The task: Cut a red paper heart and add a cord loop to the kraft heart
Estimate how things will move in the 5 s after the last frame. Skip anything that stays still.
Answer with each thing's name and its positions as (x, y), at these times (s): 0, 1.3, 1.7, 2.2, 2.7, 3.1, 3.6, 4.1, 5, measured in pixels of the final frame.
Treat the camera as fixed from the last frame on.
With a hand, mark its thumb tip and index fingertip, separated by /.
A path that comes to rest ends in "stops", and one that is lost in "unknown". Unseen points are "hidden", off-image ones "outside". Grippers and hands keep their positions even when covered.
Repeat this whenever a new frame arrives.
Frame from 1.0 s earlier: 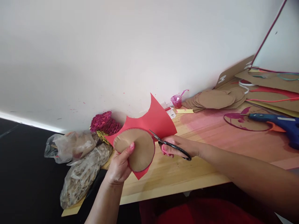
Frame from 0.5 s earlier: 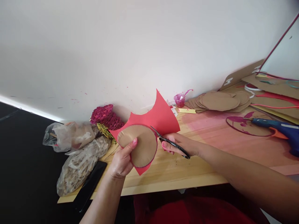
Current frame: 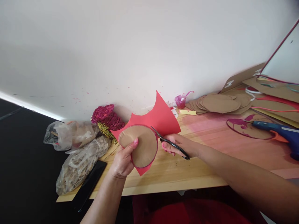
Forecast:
kraft cardboard heart with orange printed back: (141, 144) (139, 145) (138, 146) (138, 148) (141, 150) (140, 152) (143, 152) (144, 154) (145, 157)
large red paper sheet with scalloped edges: (159, 118) (157, 118) (156, 120) (154, 122) (160, 124) (159, 126) (158, 128) (156, 130) (156, 133)
left hand: (139, 138)/(137, 133) (136, 139)/(136, 134) (134, 140)/(135, 134) (136, 143)/(137, 137) (140, 145)/(142, 140) (138, 147)/(141, 141) (141, 148)/(145, 142) (142, 150)/(146, 144) (144, 154)/(149, 147)
right hand: (161, 146)/(168, 150) (160, 148)/(172, 148) (160, 150)/(172, 149) (159, 152)/(171, 150) (160, 152)/(174, 147) (162, 154)/(174, 147) (161, 153)/(175, 147) (162, 155)/(175, 148) (162, 156)/(174, 149)

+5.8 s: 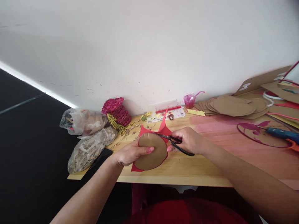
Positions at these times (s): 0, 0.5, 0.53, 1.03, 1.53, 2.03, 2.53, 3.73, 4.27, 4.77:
black scissors: (173, 141) (174, 140) (174, 140) (175, 139) (175, 142) (170, 145) (178, 127) (185, 132) stops
kraft cardboard heart with orange printed back: (151, 151) (151, 152) (151, 152) (152, 153) (151, 154) (150, 159) (145, 158) (127, 186) (129, 184) (132, 185)
large red paper sheet with scalloped edges: (164, 129) (164, 128) (164, 127) (158, 126) (158, 141) (158, 141) (158, 141) (158, 141) (155, 145) (163, 134)
rounded red paper cutout: hidden hidden hidden hidden (132, 163) (130, 167) (127, 174) (116, 213) (118, 212) (121, 213)
left hand: (153, 149)/(158, 144) (156, 151)/(161, 147) (155, 151)/(160, 147) (158, 153)/(163, 150) (158, 155)/(164, 153) (156, 162)/(160, 160) (147, 156)/(152, 151) (127, 181)/(133, 174) (129, 179)/(134, 173) (130, 179)/(136, 168)
right hand: (167, 150)/(179, 145) (168, 150)/(180, 145) (168, 150)/(180, 145) (168, 149)/(180, 145) (167, 151)/(180, 145) (166, 153)/(179, 147) (179, 130)/(189, 130) (165, 142)/(165, 136) (154, 148)/(158, 138) (165, 133)/(168, 129)

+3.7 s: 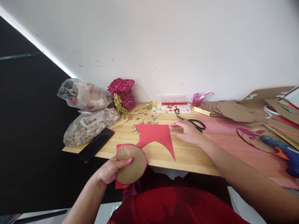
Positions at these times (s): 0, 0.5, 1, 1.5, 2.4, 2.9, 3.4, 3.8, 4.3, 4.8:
kraft cardboard heart with orange printed back: (131, 164) (132, 163) (136, 163) (160, 145) (187, 141) (188, 145) (185, 147) (185, 146) (203, 140) (208, 159)
large red paper sheet with scalloped edges: (155, 134) (155, 134) (167, 125) (197, 120) (193, 128) (190, 127) (188, 127) (189, 128) (186, 127) (189, 139)
rounded red paper cutout: (120, 184) (121, 184) (126, 185) (160, 167) (188, 161) (186, 164) (181, 164) (181, 162) (169, 142) (175, 140)
left hand: (132, 159)/(136, 154) (134, 158)/(137, 155) (136, 158)/(139, 150) (161, 141)/(160, 134) (180, 130)/(185, 132) (180, 132)/(185, 135) (178, 133)/(181, 136) (176, 129)/(176, 137) (165, 130)/(162, 128) (189, 136)/(192, 143)
right hand: (171, 132)/(171, 127) (159, 136)/(163, 127) (176, 123)/(177, 120) (217, 123)/(217, 122) (203, 140)/(201, 144) (200, 140)/(203, 145) (198, 142)/(200, 144) (198, 142)/(200, 147) (217, 140)/(215, 144) (226, 156)/(221, 157)

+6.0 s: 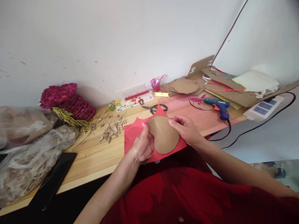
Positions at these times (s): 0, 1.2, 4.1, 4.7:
kraft cardboard heart with orange printed back: (164, 134) (162, 132) (216, 80) (216, 80)
large red paper sheet with scalloped edges: (156, 116) (159, 112) (216, 83) (216, 83)
left hand: (145, 122)/(161, 121) (160, 132)/(161, 126) unknown
right hand: (169, 120)/(174, 127) (171, 128)/(170, 127) (168, 94)/(170, 97) (147, 110)/(146, 107)

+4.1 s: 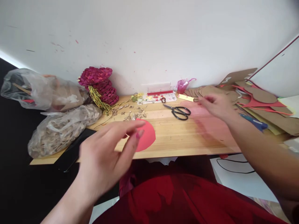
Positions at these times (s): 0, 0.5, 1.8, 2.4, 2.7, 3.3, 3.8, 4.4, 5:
kraft cardboard heart with orange printed back: (262, 95) (262, 95) (260, 91) (217, 87) (169, 105) (146, 109) (137, 109) (139, 115) (148, 107)
rounded red paper cutout: (145, 136) (145, 136) (145, 136) (145, 136) (145, 136) (145, 136) (145, 136) (145, 136) (162, 132)
right hand: (198, 99)/(198, 102) (169, 110)/(168, 107) (254, 99)/(258, 97) (227, 85)/(223, 89) (188, 101)/(187, 105) (166, 107)/(168, 104) (171, 106)/(158, 115) (166, 116)/(171, 122) (166, 127)/(173, 119)

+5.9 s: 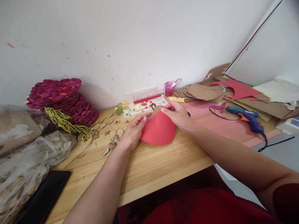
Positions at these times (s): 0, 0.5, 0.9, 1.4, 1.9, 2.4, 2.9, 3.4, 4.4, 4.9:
rounded red paper cutout: (158, 129) (159, 127) (160, 124) (158, 125) (157, 126) (157, 127) (157, 125) (158, 122) (154, 94) (158, 127)
left hand: (150, 117)/(151, 114) (154, 123)/(150, 115) (151, 120)/(147, 113) (147, 118)/(144, 113) (147, 119)/(143, 114) (147, 119)/(144, 115) (147, 117)/(145, 118) (146, 116)/(145, 115) (145, 114)/(142, 114) (141, 115)/(145, 117)
right hand: (161, 109)/(165, 109) (163, 107)/(167, 108) (166, 105)/(170, 106) (166, 105)/(169, 106) (165, 107)/(165, 108) (162, 111)/(162, 111) (162, 111)/(164, 112) (163, 111)/(163, 111) (166, 111)/(169, 111) (165, 113)/(166, 112)

